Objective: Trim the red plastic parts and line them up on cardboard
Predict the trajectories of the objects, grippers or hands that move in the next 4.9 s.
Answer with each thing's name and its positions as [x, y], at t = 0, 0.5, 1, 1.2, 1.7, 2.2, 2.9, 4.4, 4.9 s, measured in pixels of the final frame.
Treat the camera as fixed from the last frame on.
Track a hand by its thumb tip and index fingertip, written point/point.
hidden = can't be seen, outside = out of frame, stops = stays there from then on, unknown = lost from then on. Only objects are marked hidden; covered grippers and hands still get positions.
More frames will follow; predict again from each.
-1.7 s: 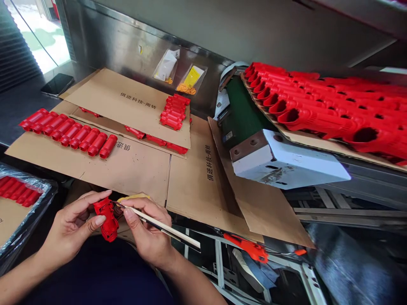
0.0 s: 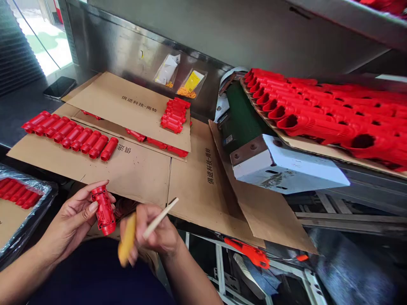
cream-handled utility knife: [159, 219] [151, 203] [213, 205] [198, 209] [208, 215] [209, 219] [174, 211] [159, 234] [141, 218]
red plastic tube part: [104, 210] [102, 215] [122, 161] [127, 147] [122, 151] [116, 155] stops
red plastic tube part: [171, 126] [171, 126] [171, 126] [171, 126] [171, 126] [173, 126] [129, 203] [110, 218] [105, 210]
left hand: [99, 200]/[105, 182] [106, 192]/[119, 187] [118, 229]/[137, 208] [127, 156]/[125, 152] [176, 122]/[174, 121] [172, 127]/[172, 119] [124, 208]/[118, 198] [116, 210]/[121, 207] [105, 212]/[104, 192]
right hand: [156, 253]/[141, 243] [126, 199]/[118, 203] [168, 189]/[157, 192] [168, 193]/[157, 198] [176, 196]/[166, 198] [178, 198]/[167, 206] [144, 205]/[145, 211] [119, 223]/[118, 225] [110, 218]/[117, 229]

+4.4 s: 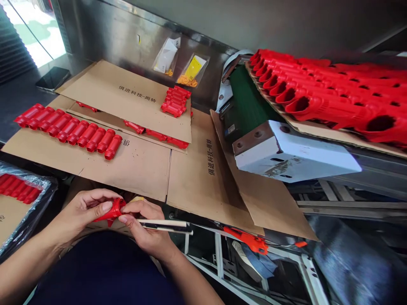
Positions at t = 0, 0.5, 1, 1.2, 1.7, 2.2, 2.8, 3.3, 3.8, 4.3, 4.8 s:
cream-handled utility knife: [159, 225] [141, 210] [152, 254] [148, 250] [150, 248] [142, 260] [147, 239] [145, 244] [147, 245] [140, 247] [168, 201]
red plastic tube part: [109, 211] [104, 203] [99, 197] [100, 197] [100, 198] [102, 197] [104, 203] [104, 203] [104, 203] [103, 203] [108, 216]
left hand: [115, 203]/[121, 200] [104, 205]/[103, 185] [96, 187]/[100, 178] [97, 186]/[101, 178] [98, 185]/[103, 178] [101, 185]/[104, 182] [108, 201]/[101, 199] [112, 204]/[106, 202] [111, 204]/[104, 202] [111, 204]/[104, 203] [107, 201]/[111, 188]
right hand: [118, 215]/[118, 217] [109, 211]/[117, 221] [118, 233]/[110, 224] [114, 231]/[106, 224] [114, 229]/[109, 224] [112, 227]/[104, 225] [119, 212]/[114, 203] [117, 214]/[111, 204] [118, 215]/[112, 207] [116, 215]/[110, 210] [133, 191]/[131, 193]

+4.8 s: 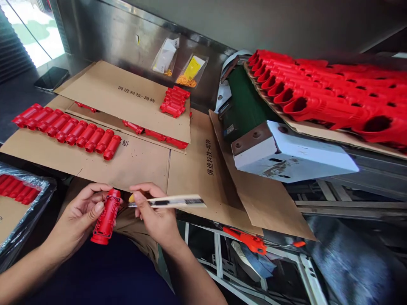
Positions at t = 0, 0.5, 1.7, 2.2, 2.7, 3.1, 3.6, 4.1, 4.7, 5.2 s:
cream-handled utility knife: [167, 202] [158, 243] [157, 243] [158, 238] [144, 196] [156, 234] [155, 247] [153, 261] [156, 218] [162, 234]
red plastic tube part: [107, 217] [95, 203] [92, 204] [97, 202] [98, 203] [97, 199] [99, 202] [101, 204] [101, 201] [99, 201]
left hand: [106, 202]/[110, 189] [103, 205]/[101, 191] [98, 207]/[97, 195] [99, 200]/[94, 181] [103, 208]/[90, 184] [96, 197]/[96, 175] [97, 199]/[100, 176] [97, 199]/[104, 180] [99, 198]/[100, 177] [97, 188]/[107, 172]
right hand: [132, 192]/[130, 194] [127, 216]/[122, 204] [120, 219]/[119, 212] [121, 218]/[117, 212] [129, 193]/[125, 193] [123, 214]/[117, 207] [118, 225]/[111, 215] [118, 225]/[110, 222] [123, 214]/[123, 209] [122, 227]/[118, 222]

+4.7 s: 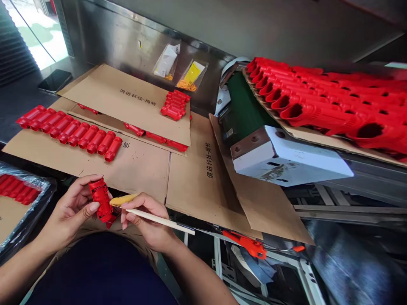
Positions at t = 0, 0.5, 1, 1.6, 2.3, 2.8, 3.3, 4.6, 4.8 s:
cream-handled utility knife: [156, 219] [163, 235] [143, 255] [144, 260] [156, 235] [145, 240] [145, 244] [134, 259] [159, 223]
red plastic tube part: [102, 202] [100, 202] [108, 206] [108, 205] [110, 206] [108, 205] [107, 206] [101, 204] [108, 207]
left hand: [100, 198]/[101, 177] [98, 189]/[108, 173] [112, 193]/[123, 186] [114, 193]/[122, 190] [108, 204]/[102, 191] [108, 205]/[101, 200] [107, 208]/[101, 204] [106, 209]/[100, 206] [102, 205]/[94, 200]
right hand: [124, 214]/[124, 210] [123, 228]/[120, 222] [106, 233]/[96, 228] [106, 230]/[96, 227] [127, 210]/[125, 202] [119, 214]/[114, 204] [119, 216]/[113, 205] [114, 217]/[104, 210] [126, 211]/[124, 205]

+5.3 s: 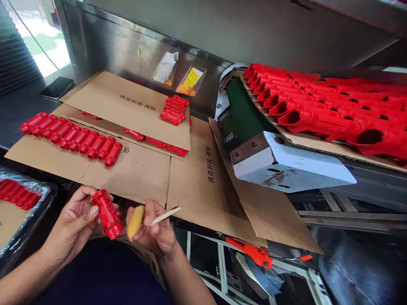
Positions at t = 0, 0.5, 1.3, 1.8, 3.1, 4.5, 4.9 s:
cream-handled utility knife: [159, 219] [189, 230] [215, 232] [215, 233] [160, 249] [156, 257] [157, 253]
red plastic tube part: [107, 214] [128, 157] [123, 156] stops
red plastic tube part: [170, 119] [170, 119] [173, 120] [176, 122] [113, 207] [110, 203] [109, 202]
left hand: [102, 203]/[100, 198] [130, 158]/[129, 156] [163, 125]/[164, 124] [181, 132]/[171, 131] [114, 195]/[106, 196] [107, 197]/[107, 181] [105, 196]/[108, 181]
right hand: [161, 235]/[152, 229] [158, 200]/[157, 196] [189, 202]/[176, 211] [190, 202]/[181, 200] [126, 219]/[123, 225] [120, 238]/[115, 226] [120, 237]/[115, 226]

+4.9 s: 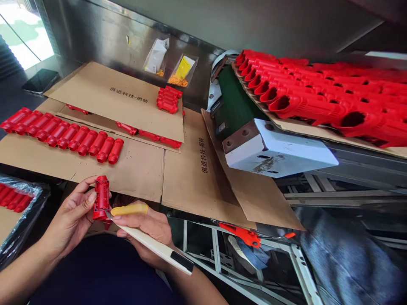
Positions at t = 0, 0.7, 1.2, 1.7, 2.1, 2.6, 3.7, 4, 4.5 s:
cream-handled utility knife: [153, 245] [146, 240] [145, 243] [146, 248] [148, 247] [147, 250] [160, 249] [158, 246] [158, 244]
red plastic tube part: [102, 199] [102, 202] [103, 204] [103, 204] [104, 205] [103, 205] [96, 203] [96, 206] [97, 209]
left hand: [99, 192]/[101, 178] [106, 203]/[101, 196] [111, 207]/[107, 205] [110, 208]/[104, 206] [109, 209]/[104, 206] [108, 210]/[103, 207] [102, 202]/[98, 190] [104, 207]/[101, 196] [103, 209]/[101, 197]
right hand: [115, 233]/[109, 222] [118, 216]/[114, 208] [117, 217]/[111, 207] [118, 216]/[112, 209] [120, 219]/[114, 212] [118, 218]/[114, 212] [130, 216]/[125, 204] [122, 225]/[116, 214] [122, 225]/[116, 218]

